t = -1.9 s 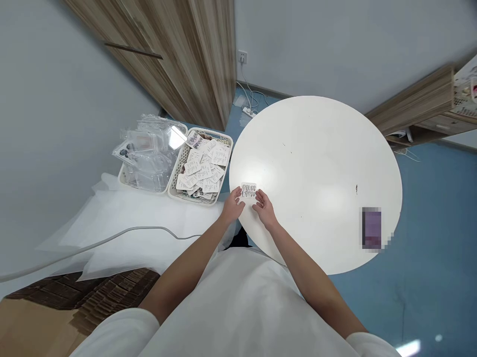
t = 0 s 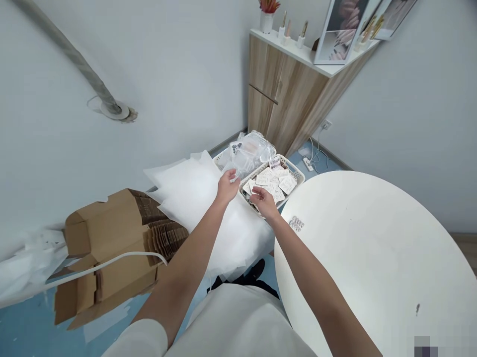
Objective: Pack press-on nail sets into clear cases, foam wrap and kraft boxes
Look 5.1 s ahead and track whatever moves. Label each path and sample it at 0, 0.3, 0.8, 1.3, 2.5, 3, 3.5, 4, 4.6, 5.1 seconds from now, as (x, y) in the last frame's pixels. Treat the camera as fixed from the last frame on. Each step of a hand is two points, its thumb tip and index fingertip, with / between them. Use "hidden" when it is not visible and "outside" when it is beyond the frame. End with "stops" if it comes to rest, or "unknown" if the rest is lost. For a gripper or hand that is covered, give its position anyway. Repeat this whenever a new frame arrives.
clear hinged plastic case: hidden (241, 164) (241, 163) (245, 164) outside outside outside outside outside outside
left hand: (239, 180)/(237, 171) (234, 168)/(234, 153) (234, 167)/(237, 153) (237, 170)/(239, 157) outside outside/(391, 356) outside/(399, 354) outside/(402, 356) outside outside
right hand: (251, 198)/(252, 188) (240, 178)/(249, 166) (238, 175)/(249, 162) (244, 180)/(257, 165) outside outside outside outside outside outside

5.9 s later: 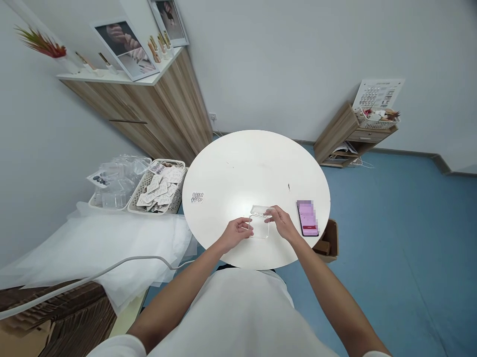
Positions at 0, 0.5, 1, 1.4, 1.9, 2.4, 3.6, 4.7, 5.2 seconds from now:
left hand: (253, 233)/(253, 222) (252, 234)/(253, 223) (252, 234)/(249, 222) (252, 230)/(251, 220) (252, 229)/(251, 221) (254, 231)/(254, 221) (208, 216)/(208, 209) (191, 205)/(194, 193) (192, 205)/(194, 192)
right hand: (271, 211)/(267, 214) (271, 208)/(265, 213) (265, 240)/(267, 226) (264, 234)/(266, 222) (264, 234)/(265, 224) (265, 236)/(265, 223) (235, 221)/(238, 209) (204, 203)/(206, 193) (205, 204)/(205, 192)

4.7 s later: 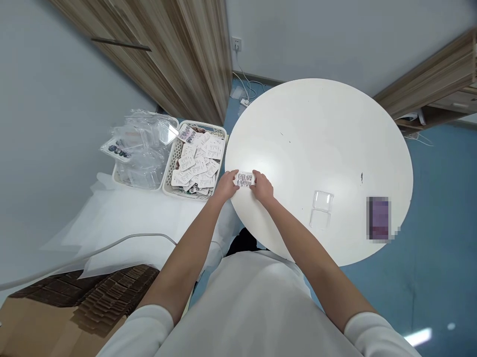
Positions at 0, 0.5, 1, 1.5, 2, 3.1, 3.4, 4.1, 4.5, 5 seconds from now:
white card of press-on nails: (244, 179) (246, 181) (265, 196) (315, 227) (319, 219) (322, 215) (320, 215) (339, 239) (347, 251) (351, 267)
clear hinged plastic case: (321, 209) (321, 209) (321, 209) (321, 209) (321, 209) (323, 207) (321, 207) (340, 230) (349, 241) (354, 254)
left hand: (237, 187)/(239, 172) (238, 188)/(240, 172) (257, 205)/(259, 185) (306, 234)/(311, 215) (311, 227)/(314, 211) (315, 226)/(313, 205) (312, 221)/(311, 212) (334, 244)/(327, 235) (341, 256)/(335, 245) (341, 269)/(336, 255)
right hand: (253, 187)/(253, 173) (255, 189)/(254, 173) (272, 206)/(273, 187) (321, 237)/(324, 219) (325, 229)/(326, 212) (330, 225)/(331, 209) (332, 222)/(328, 210) (351, 248)/(344, 228) (369, 241)/(352, 230) (375, 256)/(363, 242)

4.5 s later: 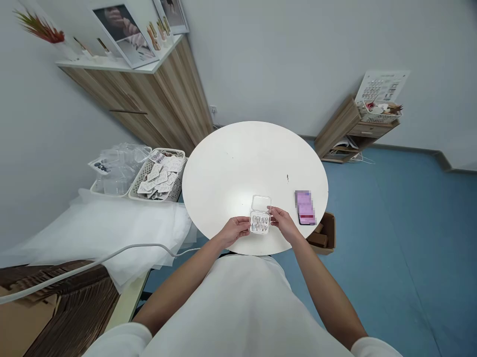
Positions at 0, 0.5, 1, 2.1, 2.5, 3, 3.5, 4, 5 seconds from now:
white card of press-on nails: (259, 223) (256, 230) (253, 227) (262, 218) (258, 214) (234, 208) (202, 197) (199, 195) (197, 190)
clear hinged plastic case: (260, 215) (258, 220) (253, 226) (262, 217) (258, 213) (234, 207) (201, 197) (199, 194) (197, 190)
left hand: (251, 225)/(252, 221) (246, 231)/(249, 226) (242, 226)/(246, 224) (256, 226)/(250, 203) (255, 226)/(253, 203) (232, 219)/(229, 196) (197, 205)/(197, 187) (193, 202)/(192, 190) (172, 224)/(169, 216)
right hand: (272, 211)/(267, 209) (267, 216)/(265, 211) (264, 222)/(260, 217) (270, 222)/(275, 206) (267, 224)/(265, 203) (243, 216)/(238, 195) (207, 204)/(206, 187) (201, 202)/(206, 190) (194, 211)/(196, 202)

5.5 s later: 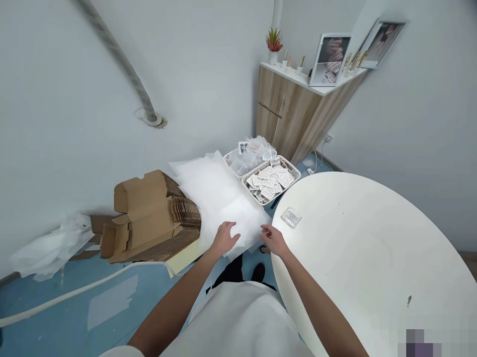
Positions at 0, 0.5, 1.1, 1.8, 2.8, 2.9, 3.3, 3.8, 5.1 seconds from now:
white card of press-on nails: (291, 217) (291, 217) (291, 217) (291, 217) (291, 217) (291, 217) (291, 217) (291, 217) (333, 295)
clear hinged plastic case: (291, 217) (291, 217) (291, 217) (291, 217) (291, 217) (291, 217) (291, 217) (291, 217) (333, 295)
white foam wrap sheet: (220, 203) (220, 203) (220, 203) (222, 198) (324, 269) (325, 275) (323, 280) (325, 287) (333, 294)
left hand: (238, 235)/(236, 225) (229, 219)/(223, 209) (222, 214)/(219, 211) (224, 208)/(221, 209) (304, 267)/(304, 259) (306, 274)/(306, 266) (305, 281)/(305, 267) (305, 281)/(309, 270) (324, 303)/(339, 287)
right hand: (261, 236)/(260, 228) (232, 204)/(236, 196) (232, 191)/(233, 188) (236, 189)/(227, 184) (347, 323)/(344, 305) (349, 334)/(346, 316) (347, 330)/(349, 314) (345, 330)/(348, 315) (345, 334)/(350, 316)

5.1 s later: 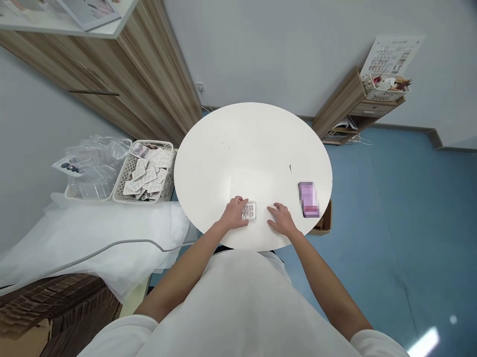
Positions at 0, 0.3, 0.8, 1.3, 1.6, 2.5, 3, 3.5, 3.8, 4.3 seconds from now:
clear hinged plastic case: (249, 210) (254, 211) (251, 212) (251, 212) (251, 212) (251, 212) (251, 212) (250, 213) (250, 232) (250, 213)
white foam wrap sheet: (253, 206) (253, 206) (253, 206) (251, 206) (251, 204) (251, 199) (251, 198) (252, 198) (250, 217) (248, 210)
left hand: (246, 221)/(249, 201) (251, 221)/(254, 204) (240, 233)/(240, 210) (238, 231)/(238, 227) (240, 228)/(239, 227) (238, 215)/(239, 218) (240, 217)/(247, 217) (247, 224)/(248, 217) (247, 239)/(246, 232) (247, 215)/(244, 217)
right hand: (270, 221)/(269, 209) (271, 222)/(269, 208) (262, 235)/(262, 227) (263, 226)/(261, 228) (264, 223)/(262, 226) (265, 216)/(265, 220) (261, 221)/(256, 221) (253, 224)/(253, 219) (253, 238)/(253, 230) (255, 214)/(255, 214)

